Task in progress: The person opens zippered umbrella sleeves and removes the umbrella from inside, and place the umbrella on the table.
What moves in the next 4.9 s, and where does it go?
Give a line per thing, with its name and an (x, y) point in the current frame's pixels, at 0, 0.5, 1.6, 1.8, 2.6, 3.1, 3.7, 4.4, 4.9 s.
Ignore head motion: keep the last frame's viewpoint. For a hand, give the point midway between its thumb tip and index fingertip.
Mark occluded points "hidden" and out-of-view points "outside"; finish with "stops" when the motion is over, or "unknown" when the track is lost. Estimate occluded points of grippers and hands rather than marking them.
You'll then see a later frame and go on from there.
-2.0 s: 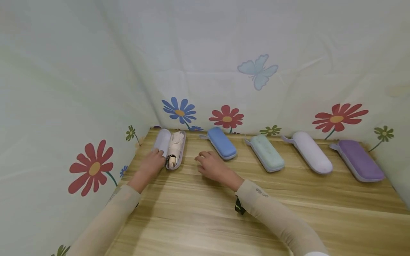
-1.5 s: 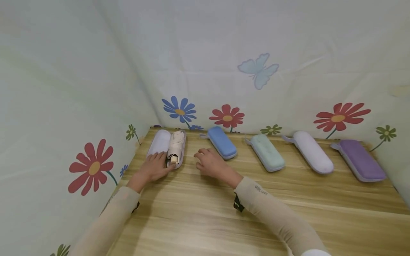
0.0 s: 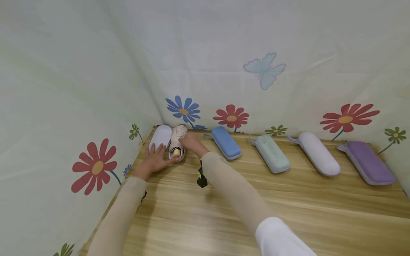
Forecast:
beige folded umbrella: (177, 141) (178, 142) (180, 140) (180, 139) (196, 163) (192, 179) (168, 178) (165, 175) (165, 175)
right hand: (179, 141) (174, 138) (176, 138) (180, 136) (194, 160) (188, 174) (167, 174) (178, 164) (232, 153)

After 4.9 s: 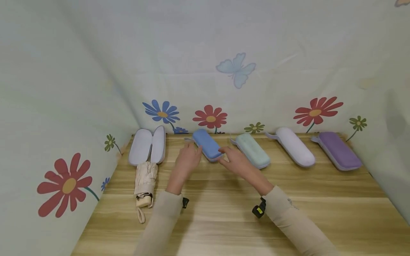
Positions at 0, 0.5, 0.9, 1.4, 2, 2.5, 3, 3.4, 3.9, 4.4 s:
blue umbrella case: (208, 145) (208, 146) (208, 146) (205, 145) (200, 155) stops
left hand: (193, 144) (203, 141) (205, 138) (202, 141) (200, 153) (199, 155) (202, 159) stops
right hand: (214, 154) (224, 149) (224, 148) (222, 147) (222, 149) (218, 155) (213, 156) (213, 156) (213, 155) (217, 157)

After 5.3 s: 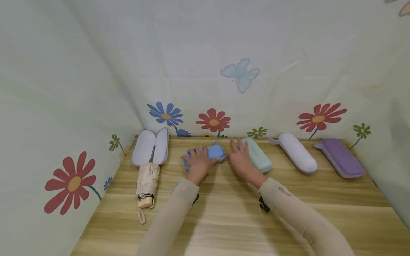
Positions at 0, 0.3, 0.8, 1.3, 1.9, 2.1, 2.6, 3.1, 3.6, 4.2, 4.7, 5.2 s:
left hand: (208, 152) (207, 155) (203, 163) (203, 162) (204, 157) (207, 157) (210, 166) unknown

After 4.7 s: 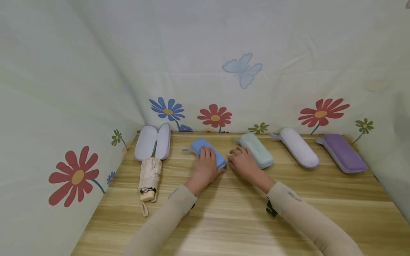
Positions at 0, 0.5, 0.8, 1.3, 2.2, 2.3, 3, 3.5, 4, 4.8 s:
left hand: (213, 158) (205, 159) (204, 159) (208, 154) (208, 156) (207, 155) (199, 157) (199, 157) (198, 158) (203, 155)
right hand: (225, 161) (225, 155) (227, 155) (228, 157) (218, 163) (216, 162) (213, 163) (205, 167) (202, 167) (219, 161)

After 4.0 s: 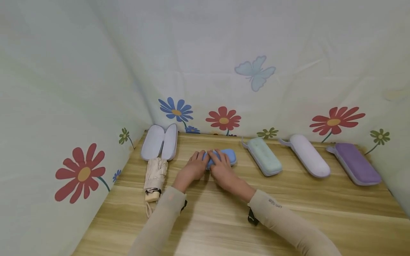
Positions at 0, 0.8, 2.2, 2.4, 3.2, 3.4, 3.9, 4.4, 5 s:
blue umbrella case: (216, 159) (216, 159) (214, 159) (216, 160) (217, 166) (217, 167) (221, 164) (222, 166) (220, 164)
left hand: (204, 160) (210, 158) (217, 156) (219, 158) (228, 175) (226, 177) (227, 173) (222, 166) (220, 170)
right hand: (209, 170) (227, 165) (234, 159) (235, 160) (234, 161) (233, 161) (234, 160) (231, 158) (230, 158)

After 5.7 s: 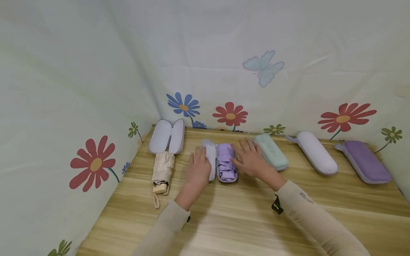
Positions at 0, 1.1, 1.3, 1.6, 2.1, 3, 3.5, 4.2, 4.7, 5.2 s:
purple folded umbrella: (226, 161) (226, 161) (226, 161) (225, 157) (225, 156) (225, 157) (226, 157) (234, 155) (249, 176) (246, 181)
left hand: (200, 162) (215, 166) unknown

